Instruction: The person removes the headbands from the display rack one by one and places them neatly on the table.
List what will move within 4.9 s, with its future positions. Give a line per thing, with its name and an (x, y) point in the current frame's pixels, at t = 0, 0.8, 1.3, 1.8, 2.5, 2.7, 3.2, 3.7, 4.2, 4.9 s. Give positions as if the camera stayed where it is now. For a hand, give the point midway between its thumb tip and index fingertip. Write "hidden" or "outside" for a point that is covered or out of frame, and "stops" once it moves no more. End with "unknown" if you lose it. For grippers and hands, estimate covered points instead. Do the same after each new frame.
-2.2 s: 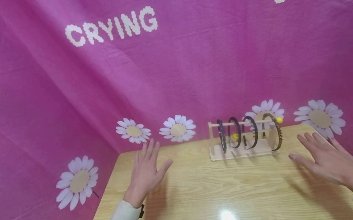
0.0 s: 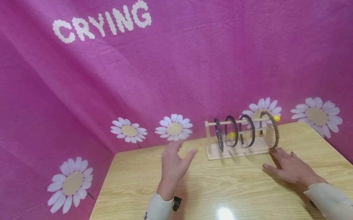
black toothed headband: (220, 134) (220, 134) (220, 134) (220, 134) (219, 133) (219, 133) (218, 131) (217, 127) (217, 123) (215, 118)
left hand: (193, 144) (211, 137) (223, 133) (225, 131) (224, 133) (223, 133) (222, 132) (221, 129) (220, 127) (218, 124)

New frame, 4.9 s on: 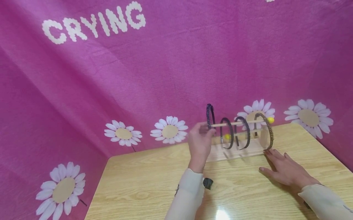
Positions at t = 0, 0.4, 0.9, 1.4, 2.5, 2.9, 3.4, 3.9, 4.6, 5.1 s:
black toothed headband: (211, 120) (210, 117) (209, 114) (207, 113) (215, 119) (228, 128) (243, 151) (250, 166) (246, 175) (243, 177)
left hand: (213, 126) (213, 123) (211, 121) (210, 120) (209, 127) (217, 135) (230, 151) (234, 162) (232, 170) (229, 170)

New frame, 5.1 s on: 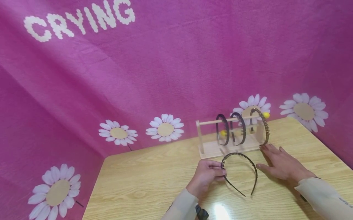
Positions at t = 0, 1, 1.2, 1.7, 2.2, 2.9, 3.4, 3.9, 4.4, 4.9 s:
left hand: (226, 167) (225, 167) (225, 167) (225, 167) (224, 167) (225, 168) (223, 166) (222, 157) (224, 145) (228, 137)

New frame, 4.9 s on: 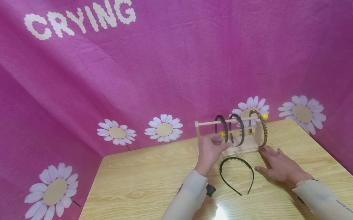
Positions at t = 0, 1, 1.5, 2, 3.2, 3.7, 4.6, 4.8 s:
black toothed headband: (222, 130) (222, 130) (222, 129) (221, 128) (217, 122) (214, 119) (212, 114) (211, 113)
left hand: (226, 138) (228, 136) (227, 134) (225, 134) (220, 129) (219, 127) (215, 123) (214, 122)

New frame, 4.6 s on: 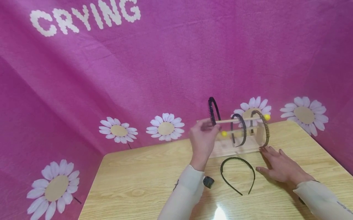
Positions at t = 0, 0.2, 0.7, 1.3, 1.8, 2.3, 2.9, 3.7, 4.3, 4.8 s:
black toothed headband: (214, 114) (213, 113) (212, 112) (209, 111) (209, 114) (208, 122) (210, 135) (208, 152) (209, 162) (207, 167)
left hand: (217, 122) (216, 122) (212, 121) (206, 120) (204, 123) (200, 130) (199, 140) (196, 152) (196, 159) (195, 164)

